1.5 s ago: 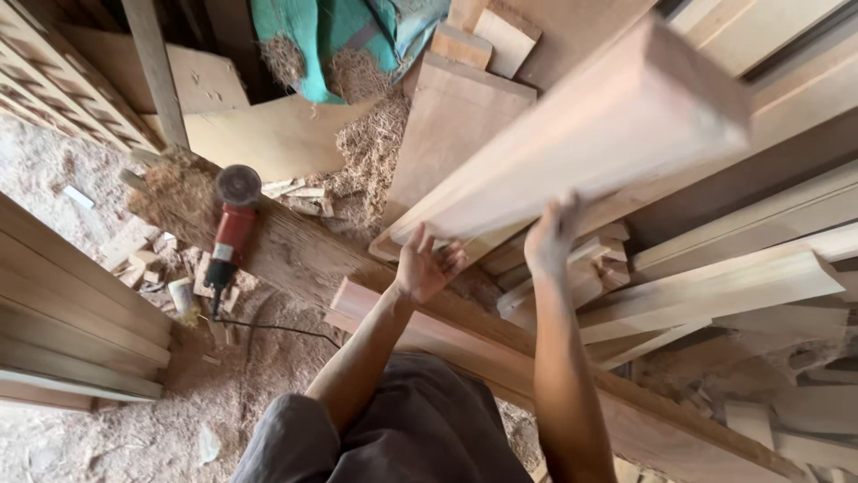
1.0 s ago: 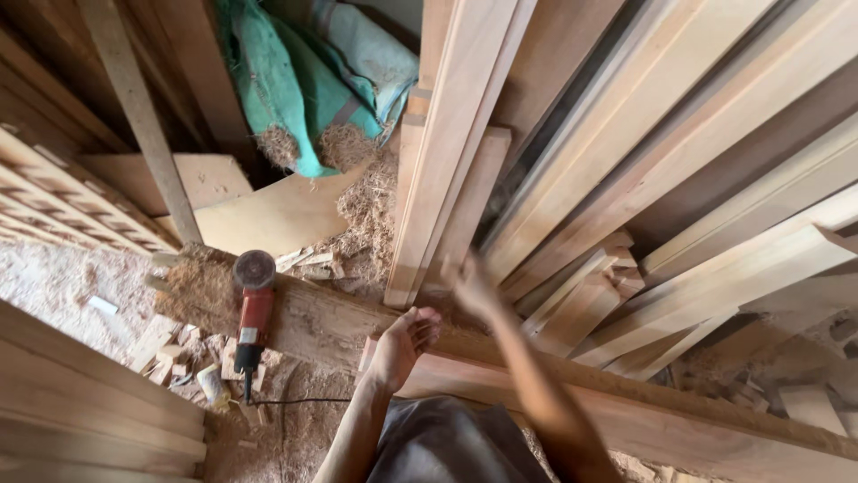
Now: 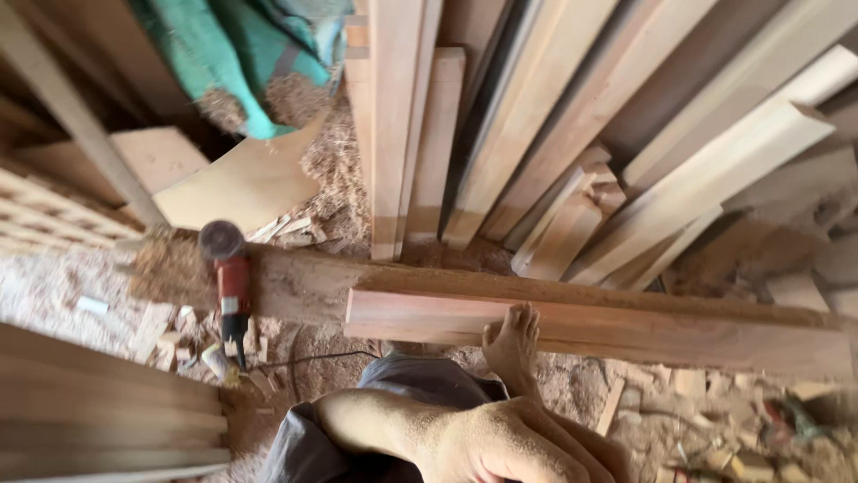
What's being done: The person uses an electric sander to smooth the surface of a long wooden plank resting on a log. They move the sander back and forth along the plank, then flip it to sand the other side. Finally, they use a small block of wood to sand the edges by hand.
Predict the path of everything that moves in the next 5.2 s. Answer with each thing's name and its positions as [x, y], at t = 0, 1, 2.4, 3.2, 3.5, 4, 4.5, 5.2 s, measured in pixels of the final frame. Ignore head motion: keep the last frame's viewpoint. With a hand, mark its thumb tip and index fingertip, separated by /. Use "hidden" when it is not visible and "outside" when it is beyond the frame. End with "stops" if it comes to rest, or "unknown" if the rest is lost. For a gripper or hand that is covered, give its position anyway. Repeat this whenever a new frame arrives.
long pinkish wooden plank: [597, 331] [597, 331] [597, 331] [643, 385] [678, 376] [679, 379] [620, 346] [620, 346]
red electric disc sander: [231, 282] [231, 282] outside outside outside outside outside [507, 395]
left hand: outside [294, 342]/[276, 330] [522, 417]/[519, 387] [551, 390]/[579, 323] [576, 380]/[604, 322] [568, 368]/[584, 331] outside [403, 384]/[392, 359]
right hand: [487, 327]/[517, 302] [480, 406]/[496, 385] outside outside outside outside outside [489, 361]/[521, 337]

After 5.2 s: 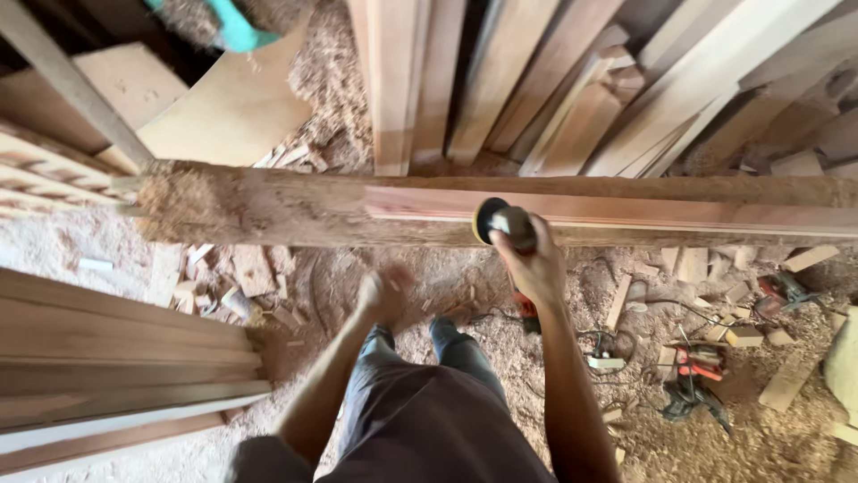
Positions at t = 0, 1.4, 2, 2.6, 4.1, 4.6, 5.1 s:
long pinkish wooden plank: [623, 212] [573, 226] [589, 224] [616, 230] [649, 228] [672, 234] [672, 230]
red electric disc sander: [517, 262] [403, 214] [519, 227] [668, 253] [765, 255] [828, 270] [774, 255]
left hand: [414, 277]/[401, 255] [382, 225]/[368, 191] [375, 217]/[374, 192] [395, 221]/[380, 186] [502, 228]/[483, 183] [501, 233]/[486, 194] [509, 230]/[499, 191]
right hand: [498, 237]/[527, 214] [380, 224]/[391, 185] [494, 238]/[518, 205] [639, 247]/[673, 225] [742, 264]/[775, 230] [802, 271]/[838, 250] [758, 262]/[766, 231]

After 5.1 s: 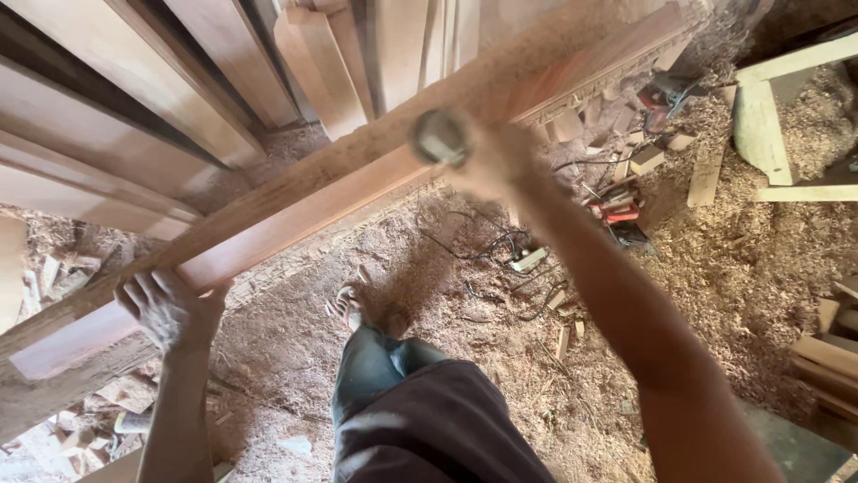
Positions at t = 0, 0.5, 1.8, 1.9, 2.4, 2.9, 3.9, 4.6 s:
long pinkish wooden plank: [369, 181] [364, 180] [426, 122] [426, 124] [417, 132] [387, 136] [364, 169] [354, 189]
red electric disc sander: [466, 152] [466, 162] [692, 17] [701, 15] [651, 33] [550, 90] [502, 171] [518, 125]
left hand: [231, 279]/[163, 264] [239, 276]/[191, 253] [348, 184]/[286, 149] [348, 185]/[287, 149] [357, 188]/[301, 158] [368, 171]/[326, 123] [347, 236]/[318, 151] [292, 270]/[235, 217]
right hand: [451, 173]/[448, 127] [436, 179]/[436, 130] [667, 37]/outside [676, 36]/outside [633, 55]/outside [525, 108]/[526, 57] [473, 176]/[489, 131] [490, 135]/[496, 85]

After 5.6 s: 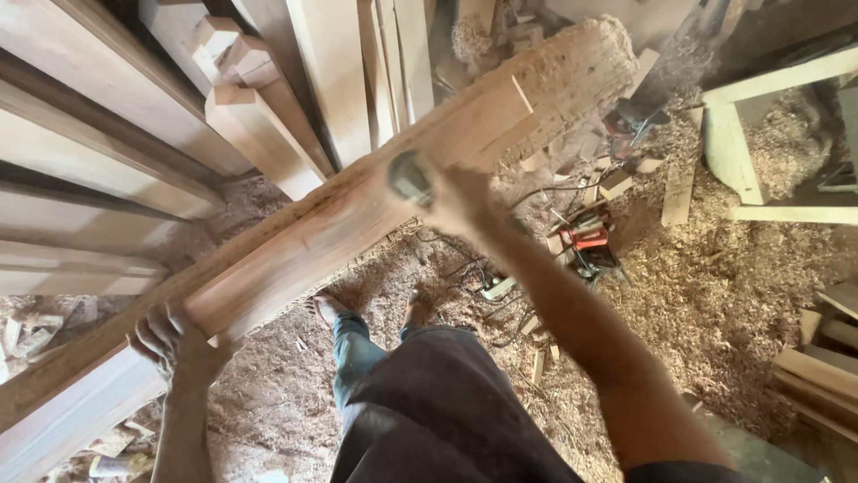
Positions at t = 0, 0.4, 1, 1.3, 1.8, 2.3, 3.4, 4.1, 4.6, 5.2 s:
long pinkish wooden plank: [295, 255] [282, 260] [326, 236] [325, 243] [285, 272] [257, 298] [291, 283] [275, 280] [268, 286] [261, 299]
red electric disc sander: [440, 195] [415, 200] [542, 113] [540, 110] [392, 210] [266, 311] [448, 181] [271, 326] [276, 330] [364, 248]
left hand: [227, 339]/[170, 296] [232, 335]/[169, 300] [228, 339]/[171, 304] [233, 341]/[175, 307] [250, 329]/[183, 295] [178, 404]/[83, 382] [131, 429]/[46, 406] [139, 418]/[65, 402] [137, 409]/[75, 388] [193, 383]/[157, 368]
right hand: [414, 201]/[421, 156] [383, 207]/[381, 167] [518, 123]/[541, 78] [515, 117]/[540, 72] [369, 227]/[366, 177] [241, 328]/[230, 292] [427, 192]/[448, 148] [256, 338]/[243, 298] [258, 342]/[252, 300] [336, 261]/[345, 214]

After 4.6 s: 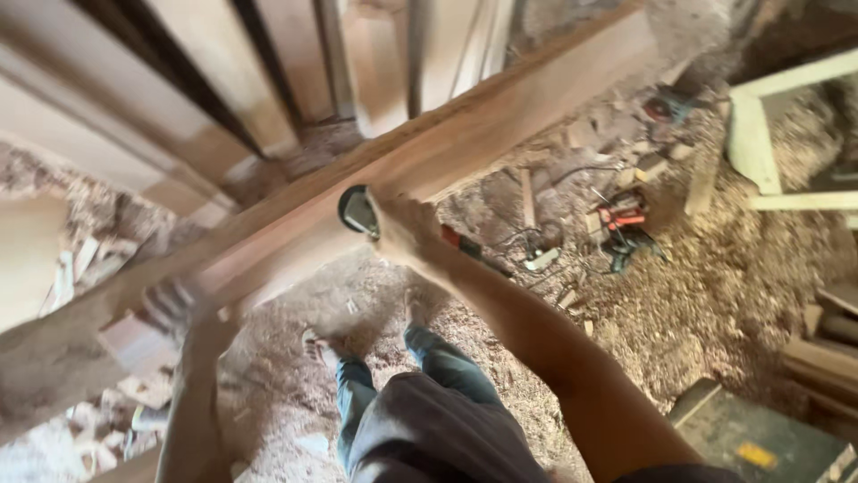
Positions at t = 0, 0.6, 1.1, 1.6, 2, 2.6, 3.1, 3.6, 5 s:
long pinkish wooden plank: [395, 177] [398, 182] [391, 198] [318, 215] [289, 249] [289, 249] [281, 255] [301, 240] [212, 310]
red electric disc sander: [395, 224] [486, 149] [478, 164] [267, 282] [180, 343] [123, 388] [216, 323] [382, 219] [116, 378]
left hand: [234, 309]/[181, 280] [296, 282]/[265, 263] [220, 324]/[207, 313] [217, 338]/[172, 322] outside [220, 474]/[223, 467] [104, 397]/[98, 391] [142, 353]/[114, 370] [213, 472]/[227, 467]
right hand: [379, 234]/[375, 193] [461, 158]/[472, 113] [458, 177]/[471, 130] [253, 302]/[235, 250] [173, 365]/[143, 318] [118, 410]/[75, 365] [208, 344]/[192, 295] [353, 227]/[366, 182] [118, 399]/[82, 348]

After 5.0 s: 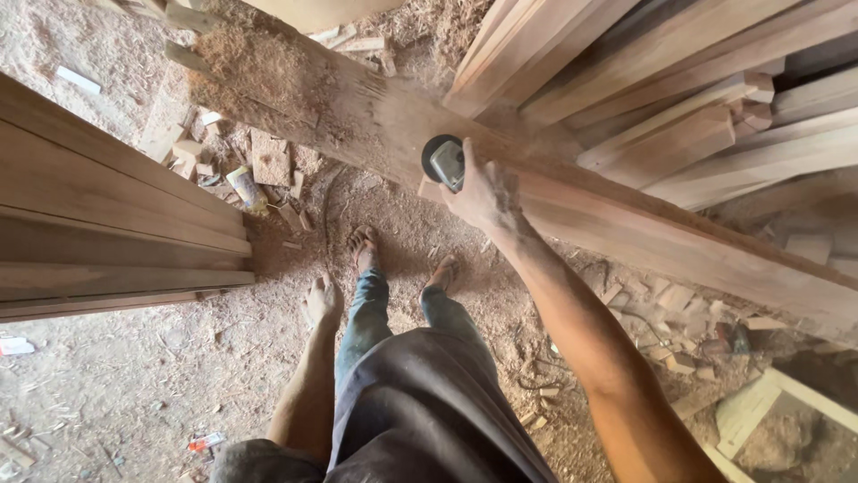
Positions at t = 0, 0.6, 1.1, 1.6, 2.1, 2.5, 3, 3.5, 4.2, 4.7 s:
long pinkish wooden plank: [637, 235] [651, 244] [733, 258] [733, 267] [660, 225] [629, 209] [672, 233] [695, 245] [648, 224] [700, 239]
red electric disc sander: [465, 178] [568, 216] [691, 270] [631, 344] [474, 252] [423, 219] [545, 260] [611, 284] [425, 223] [539, 255]
left hand: [328, 276]/[324, 280] [435, 175]/[419, 153] [487, 189]/[459, 142] [454, 172]/[443, 141] [447, 160]/[423, 134] [454, 157]/[422, 124] [453, 157]/[439, 141] [449, 163]/[425, 142] [462, 164]/[436, 131] [460, 160]/[453, 133]
right hand: [449, 191]/[473, 138] [546, 221]/[579, 196] [673, 261]/[712, 251] [633, 316]/[661, 311] [455, 250]/[480, 214] [401, 221]/[431, 180] [529, 254]/[558, 227] [595, 280]/[625, 263] [409, 222]/[429, 186] [524, 253]/[550, 222]

